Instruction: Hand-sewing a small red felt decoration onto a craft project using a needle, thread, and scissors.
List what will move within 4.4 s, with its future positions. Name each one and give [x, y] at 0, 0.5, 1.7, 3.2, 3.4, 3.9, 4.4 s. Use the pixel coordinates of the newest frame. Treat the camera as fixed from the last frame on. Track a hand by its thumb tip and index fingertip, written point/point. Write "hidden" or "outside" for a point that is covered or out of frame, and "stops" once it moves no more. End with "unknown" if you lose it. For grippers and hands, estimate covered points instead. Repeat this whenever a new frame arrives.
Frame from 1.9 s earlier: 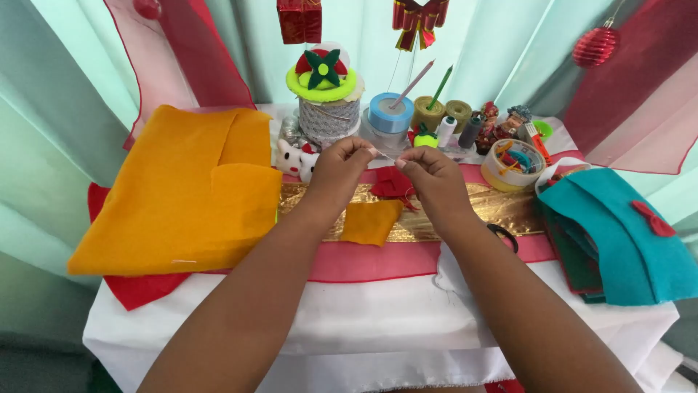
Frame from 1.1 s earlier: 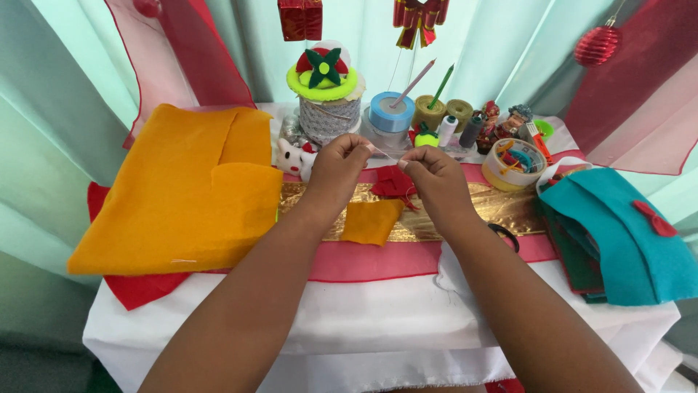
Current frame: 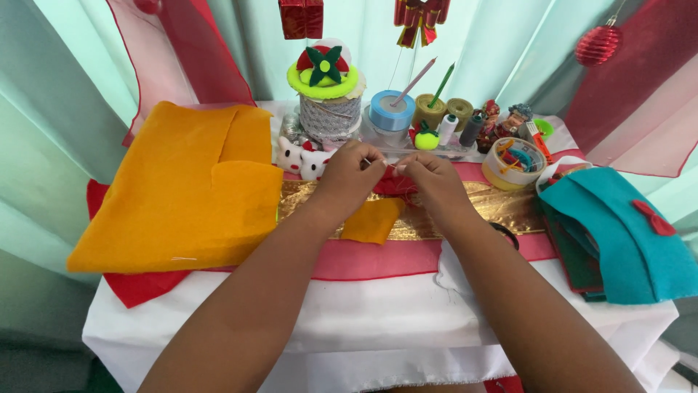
left hand: [382, 162]/[385, 165] [376, 157]/[379, 159] [383, 156]/[389, 163] [385, 156]/[392, 165] [385, 155]/[394, 167] [387, 155]/[393, 166] [380, 153]/[389, 150]
right hand: [401, 166]/[394, 172] [406, 165]/[398, 166] [393, 164]/[391, 158] [400, 159]/[398, 154] [399, 163]/[402, 148] [399, 156]/[392, 155] [406, 150]/[398, 150]

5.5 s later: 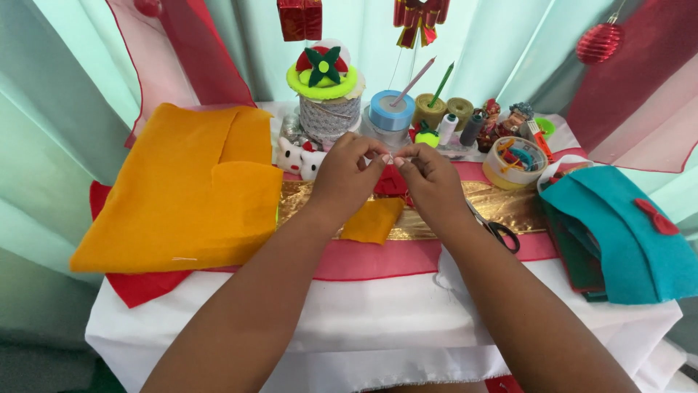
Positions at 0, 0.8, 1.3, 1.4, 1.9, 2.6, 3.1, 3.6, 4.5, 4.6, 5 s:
needle with white thread: [393, 159] [384, 161] [381, 164] [380, 166] [379, 167] [387, 161] [391, 157] [397, 162] stops
left hand: [384, 156]/[386, 152] [373, 146]/[374, 144] [368, 147]/[371, 145] [367, 145]/[370, 143] [365, 145]/[370, 145] [380, 157]/[382, 156] [379, 151]/[387, 160] [392, 165]/[394, 167] [390, 162]/[398, 160] stops
right hand: [399, 156]/[393, 157] [395, 173]/[392, 171] [394, 179]/[388, 176] [393, 180]/[388, 176] [390, 182]/[388, 182] [395, 166]/[395, 155] [406, 157]/[403, 158] [404, 165]/[402, 165] [405, 164]/[403, 161] [403, 163]/[404, 157] [405, 159]/[398, 156]

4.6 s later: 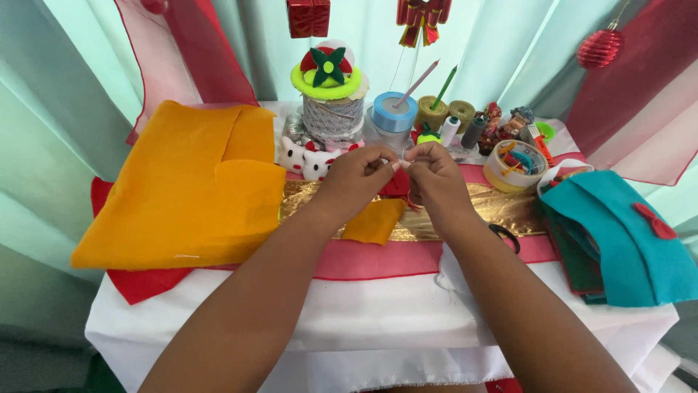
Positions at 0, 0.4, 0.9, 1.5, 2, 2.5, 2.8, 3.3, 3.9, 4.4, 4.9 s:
left hand: [392, 163]/[400, 161] [391, 162]/[397, 160] [387, 160]/[393, 155] [388, 159]/[393, 155] [396, 166]/[398, 158] [393, 165]/[391, 159] [394, 165]/[387, 160] [389, 174]/[384, 177] [388, 166]/[390, 164] [387, 161]/[388, 158] [379, 154]/[377, 150]
right hand: [405, 164]/[407, 159] [408, 161]/[400, 157] [405, 158]/[399, 154] [406, 162]/[399, 160] [408, 164]/[403, 166] [402, 166]/[398, 166] [400, 165]/[396, 167] [409, 164]/[405, 164] stops

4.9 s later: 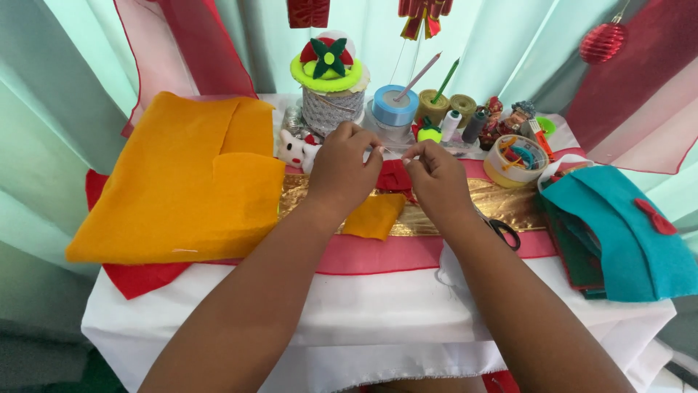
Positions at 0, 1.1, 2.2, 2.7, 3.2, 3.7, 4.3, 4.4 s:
black-handled scissors: [492, 224] [492, 224] [483, 215] [465, 212] [435, 225] stops
needle with white thread: [394, 155] [393, 156] [382, 162] [403, 165] [418, 175] [422, 178] stops
left hand: [380, 148]/[378, 144] [376, 146]/[374, 139] [378, 148]/[387, 155] [384, 156]/[406, 150] [409, 172]/[418, 139] [416, 173]/[420, 145] [417, 177]/[421, 151] [416, 177]/[420, 151]
right hand: [411, 161]/[403, 159] [406, 168]/[400, 166] [481, 238]/[488, 238] [467, 232]/[460, 202] [434, 252]/[429, 225] [434, 247]/[432, 223] stops

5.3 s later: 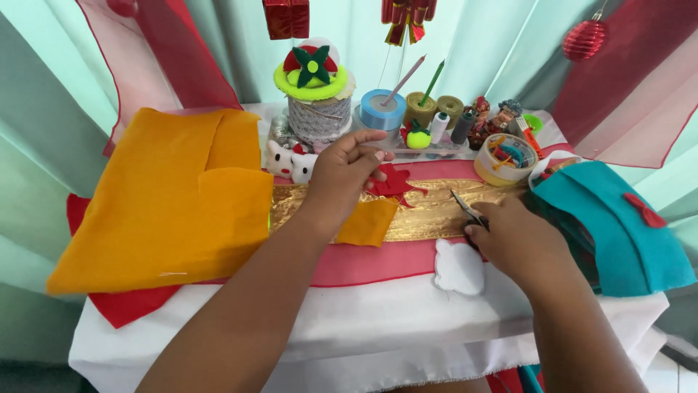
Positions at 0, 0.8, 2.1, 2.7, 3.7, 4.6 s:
small orange felt square: [366, 223] [366, 223] [387, 182] [390, 179] [381, 161] [389, 166]
needle with white thread: [384, 158] [417, 151] [467, 114] [401, 147] [415, 141] [458, 115]
left hand: [378, 157]/[385, 136] [379, 174]/[393, 164] [385, 173]/[386, 137] [390, 182]/[377, 130] [378, 173]/[375, 133] [376, 161]/[380, 153]
right hand: [467, 229]/[472, 209] [459, 110]/[450, 112] [571, 74]/[571, 58] [425, 133]/[418, 138] [460, 115]/[450, 123] [546, 83]/[547, 86]

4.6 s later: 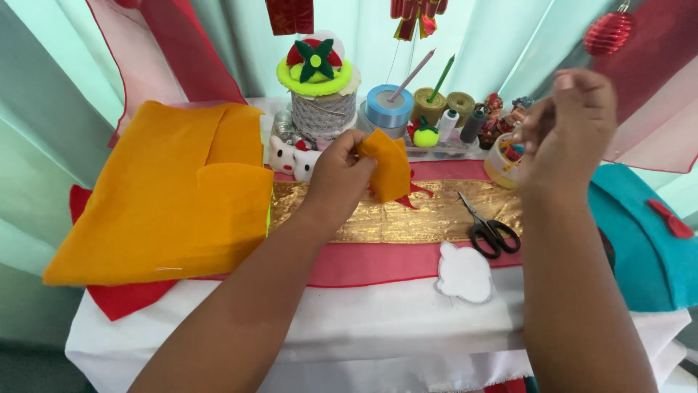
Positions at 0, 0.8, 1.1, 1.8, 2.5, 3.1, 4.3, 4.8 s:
small orange felt square: [387, 165] [395, 182] [400, 175] [399, 190] [397, 174] [401, 163] [391, 169] [364, 148]
needle with white thread: [464, 111] [401, 159] [410, 149] [402, 158] [403, 157] [427, 136] [421, 143] [405, 150]
left hand: [376, 159]/[380, 151] [396, 170]/[390, 164] [391, 170]/[396, 158] [397, 165]/[397, 167] [379, 145]/[388, 158] [374, 149]/[384, 159] [392, 171]/[378, 130] [350, 134]/[353, 124]
right hand: [560, 78]/[560, 82] [411, 152]/[405, 149] [426, 139]/[421, 137] [412, 152]/[406, 148] [411, 155]/[405, 151] [444, 129]/[440, 127] [425, 145]/[422, 140] [420, 187]/[420, 186]

